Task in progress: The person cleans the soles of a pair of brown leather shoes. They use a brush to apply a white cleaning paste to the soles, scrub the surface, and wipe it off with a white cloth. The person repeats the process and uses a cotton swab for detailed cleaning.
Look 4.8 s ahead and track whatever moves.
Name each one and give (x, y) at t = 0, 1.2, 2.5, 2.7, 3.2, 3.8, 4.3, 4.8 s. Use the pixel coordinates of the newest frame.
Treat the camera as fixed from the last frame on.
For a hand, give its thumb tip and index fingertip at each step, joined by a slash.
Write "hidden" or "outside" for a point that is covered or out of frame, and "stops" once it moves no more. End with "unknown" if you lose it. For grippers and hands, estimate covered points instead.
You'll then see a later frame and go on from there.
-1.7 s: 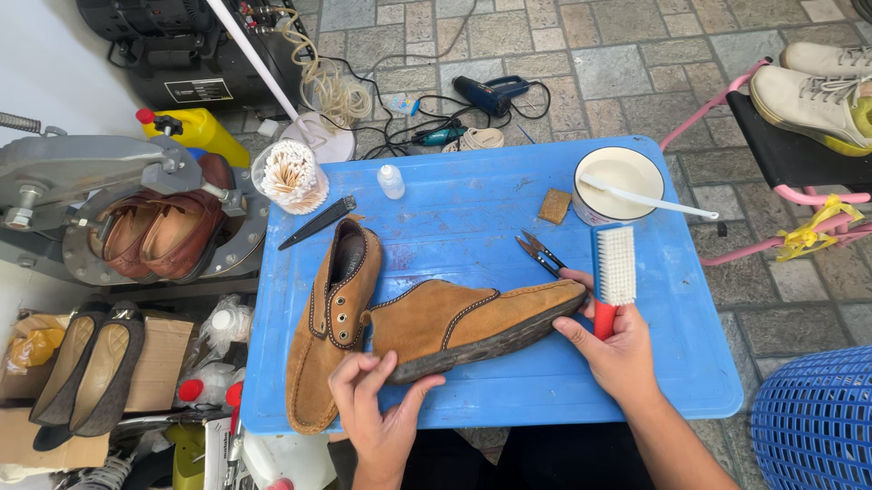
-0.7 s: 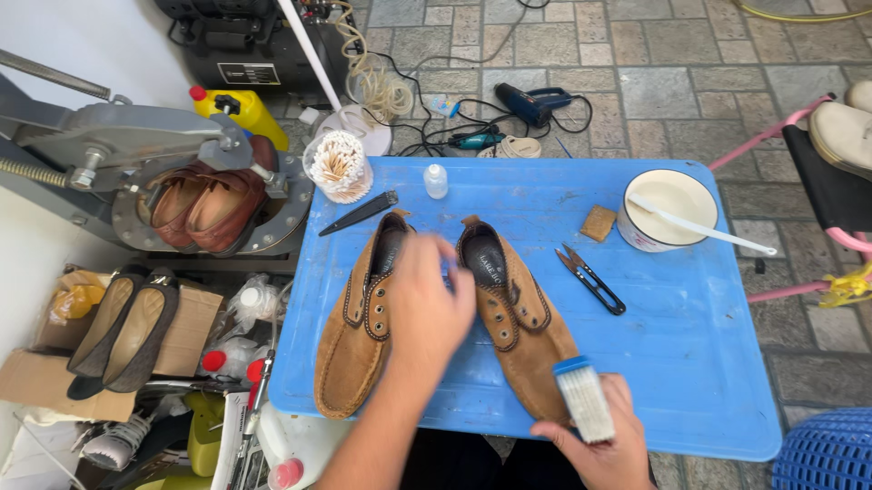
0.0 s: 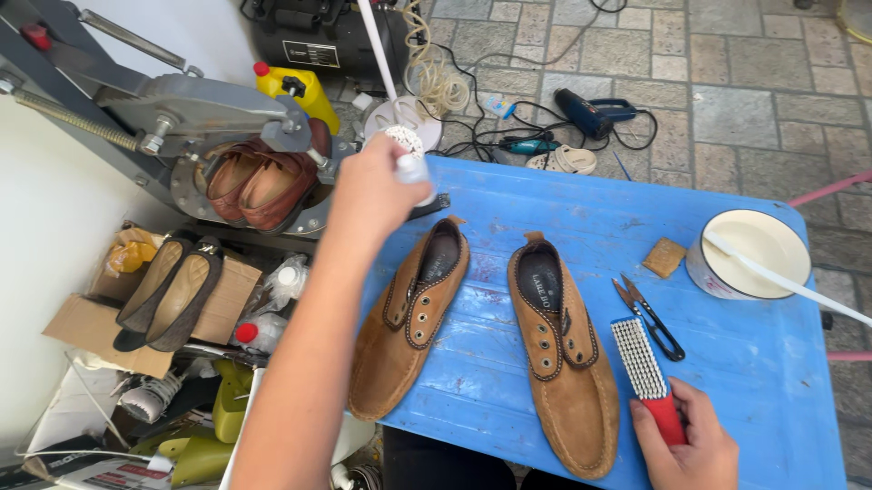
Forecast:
red and blue scrub brush: (647, 377) (632, 365) stops
small clear plastic bottle: (414, 177) (387, 204) stops
left hand: (425, 189)/(397, 162) (295, 472)/(287, 486) outside outside (287, 483)/(293, 460) outside outside (501, 405)/(487, 389)
right hand: (637, 404)/(663, 380) (578, 404)/(607, 390) outside outside outside outside outside outside

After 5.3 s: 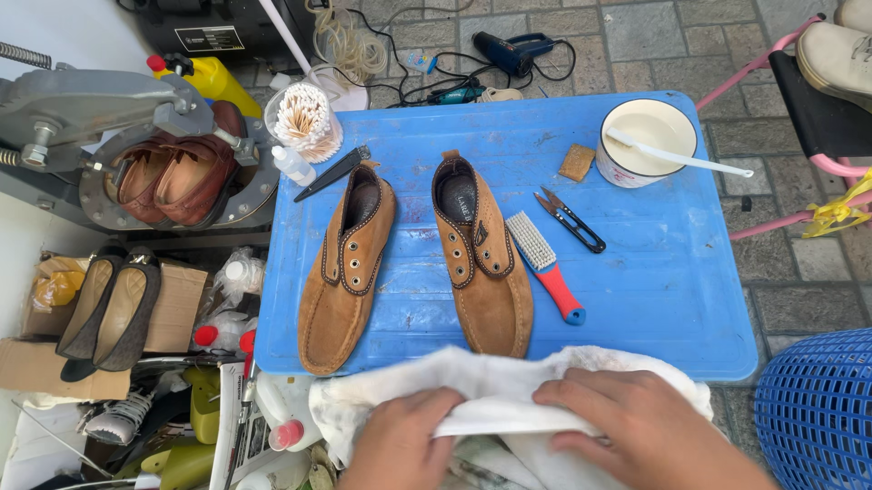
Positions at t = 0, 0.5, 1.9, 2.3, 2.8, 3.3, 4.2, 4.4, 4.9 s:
brown suede shoe: (481, 261) (481, 261) (462, 281) (477, 273) (498, 239) (485, 246) (494, 240) (496, 231) (489, 233)
red and blue scrub brush: (544, 265) (544, 265) (651, 219) (779, 166) (864, 169) (801, 141) (818, 124) (826, 116) (823, 109)
stained white cloth: (504, 408) (531, 428) (627, 405) stops
white toothbrush: (679, 157) (679, 157) (679, 157) (679, 157) (694, 158) (681, 143) (689, 142) (693, 132) (686, 135)
left hand: (449, 434)/(466, 396) (439, 469)/(439, 456) (437, 239)/(445, 242) (467, 253)/(462, 228) (485, 277)/(475, 237) (468, 271)/(452, 231) (464, 250)/(451, 218) (470, 253)/(454, 225) (492, 294)/(443, 219)
right hand: (571, 449)/(557, 408) (632, 403)/(597, 369) (657, 247)/(672, 219) (739, 192)/(774, 173) (750, 169)/(788, 181) (724, 133)/(723, 129) (736, 130)/(732, 127) (741, 125)/(742, 121) (794, 162)/(864, 119)

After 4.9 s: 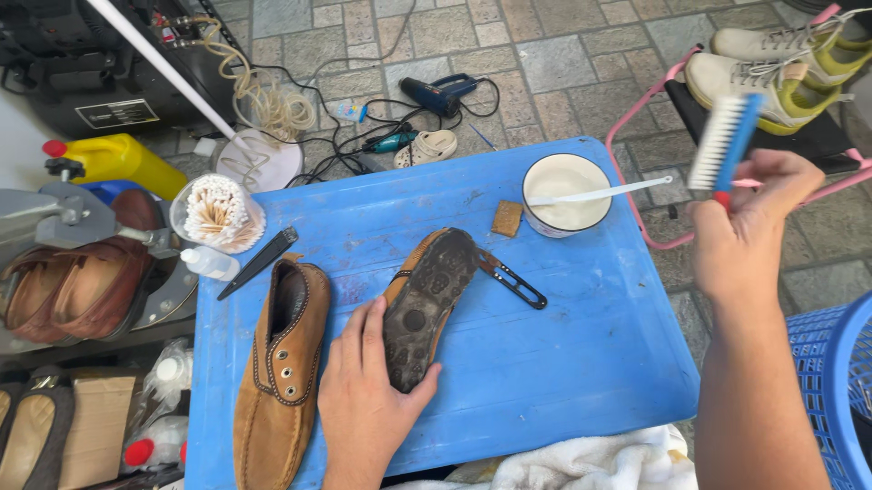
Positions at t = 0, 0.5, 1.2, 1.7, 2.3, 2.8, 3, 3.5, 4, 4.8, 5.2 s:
brown suede shoe: (422, 310) (411, 342) (424, 350) (472, 342) (441, 325) (431, 324) (431, 319) (427, 320) (426, 317) (423, 330) (445, 331)
red and blue scrub brush: (723, 157) (593, 196) (605, 196) (614, 172) (489, 287) (482, 294) (450, 337) (469, 288) (460, 313) (520, 271) (626, 272)
black thread snips: (512, 280) (512, 280) (512, 280) (512, 280) (512, 280) (512, 280) (512, 280) (512, 280) (512, 280) (491, 269) (564, 271)
left hand: (436, 368)/(374, 297) (455, 373)/(358, 331) (378, 362)/(434, 309) (460, 389)/(457, 285) (447, 379)/(384, 302) (438, 386)/(378, 303) (439, 384)/(379, 302) (437, 381)/(375, 302) (430, 381)/(373, 295) (418, 391)/(375, 313) (427, 392)/(400, 306)
right hand: (707, 206)/(760, 163) (624, 221)/(605, 191) (634, 198)/(622, 183) (630, 188)/(630, 158) (497, 322)/(497, 283) (495, 327)/(493, 294) (466, 369)/(459, 333) (476, 316)/(475, 282) (473, 349)/(471, 310) (526, 298)/(544, 274) (626, 300)/(651, 284)

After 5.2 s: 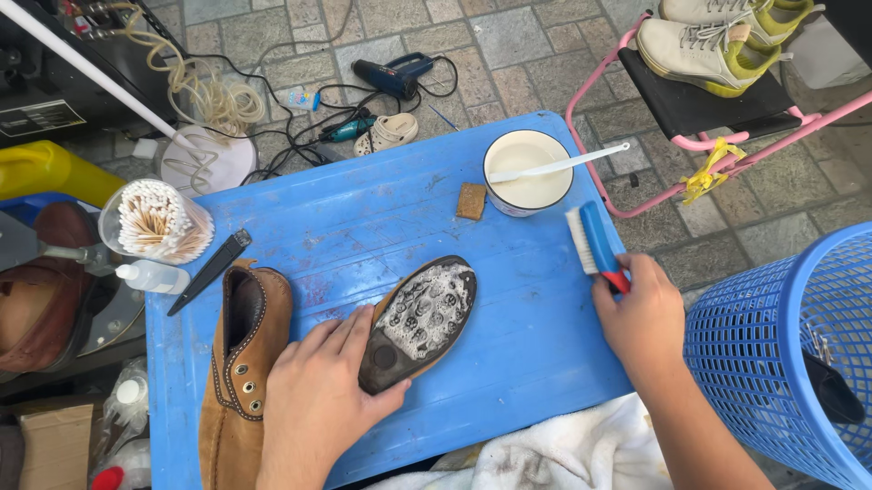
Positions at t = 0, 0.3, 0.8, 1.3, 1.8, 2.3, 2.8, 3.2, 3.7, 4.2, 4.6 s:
brown suede shoe: (416, 324) (420, 319) (416, 319) (414, 317) (393, 302) (402, 302) (416, 302) stops
red and blue scrub brush: (597, 248) (502, 279) (482, 304) (511, 279) (504, 241) (474, 257) (436, 323) (450, 294) (454, 262) (442, 332) (449, 321)
black thread snips: (534, 252) (597, 250) stops
left hand: (402, 389)/(366, 302) (407, 378)/(368, 289) (424, 380)/(367, 293) (420, 375)/(361, 293) (398, 365)/(350, 286) (413, 363)/(352, 288) (424, 362)/(361, 287) (426, 363)/(359, 292) (416, 370)/(359, 290) (418, 366)/(360, 296) (414, 366)/(367, 300)
right hand: (598, 276)/(622, 258) (512, 305)/(522, 271) (481, 328)/(494, 288) (517, 306)/(526, 273) (525, 243)/(509, 267) (485, 276)/(484, 259) (443, 353)/(452, 309) (454, 320)/(464, 279) (452, 287)/(468, 251) (450, 361)/(459, 314) (456, 350)/(465, 307)

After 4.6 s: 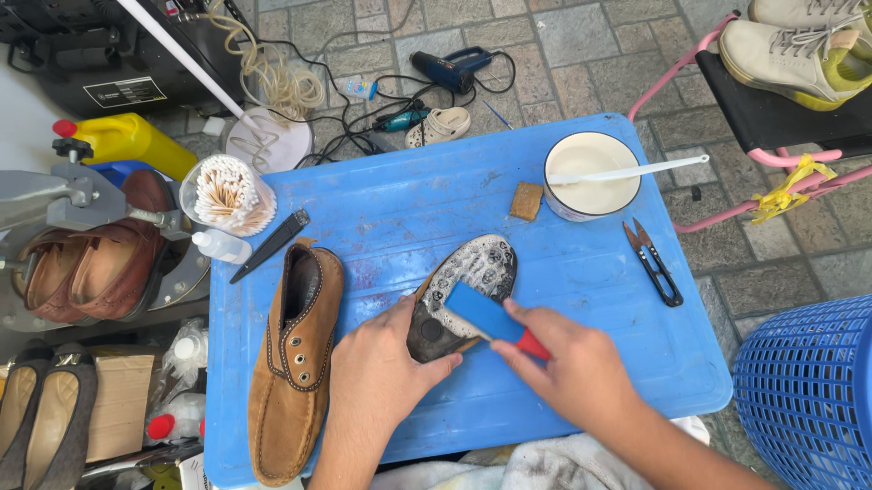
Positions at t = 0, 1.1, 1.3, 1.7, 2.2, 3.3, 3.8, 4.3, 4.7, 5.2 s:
red and blue scrub brush: (495, 320) (524, 259) (480, 311) (480, 297) (487, 320) (508, 271) (507, 267) (535, 263) (528, 288) (504, 323)
right hand: (501, 349)/(511, 308) (520, 282)/(540, 253) (490, 332)/(502, 292) (485, 327)/(498, 288) (492, 350)/(505, 308) (508, 299)/(523, 261) (507, 291)/(524, 256) (537, 282)/(552, 258) (534, 314)/(546, 279) (513, 349)/(520, 309)

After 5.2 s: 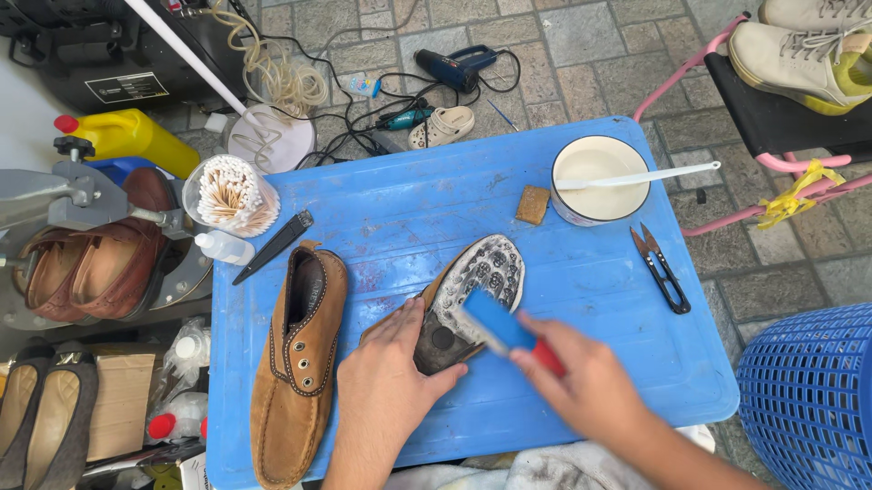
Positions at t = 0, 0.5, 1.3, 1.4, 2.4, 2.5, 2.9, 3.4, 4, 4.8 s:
brown suede shoe: (463, 305) (464, 306) (463, 306) (463, 305) (461, 301) (462, 301) (460, 299) (448, 296) (447, 335) (450, 357)
red and blue scrub brush: (508, 331) (506, 322) (494, 280) (481, 317) (514, 263) (485, 303) (521, 259) (567, 269) (586, 315) hidden
stained white cloth: (538, 468) (538, 468) (538, 468) (538, 468) (538, 468) (538, 468) (538, 468) (538, 468) outside (603, 410)
left hand: (459, 373)/(416, 294) (460, 376)/(417, 296) (461, 371)/(416, 295) (460, 373)/(416, 296) (462, 368)/(416, 294) (460, 368)/(414, 294) (458, 363)/(413, 293) (446, 361)/(392, 292) (434, 405)/(383, 327) (447, 429)/(405, 344)
right hand: (517, 358)/(525, 317) (512, 354)/(520, 309) (501, 309)/(512, 272) (496, 340)/(504, 299) (516, 288)/(530, 249) (496, 333)/(502, 292) (520, 284)/(538, 254) (572, 293)/(586, 255) outside (513, 359)/(523, 330)

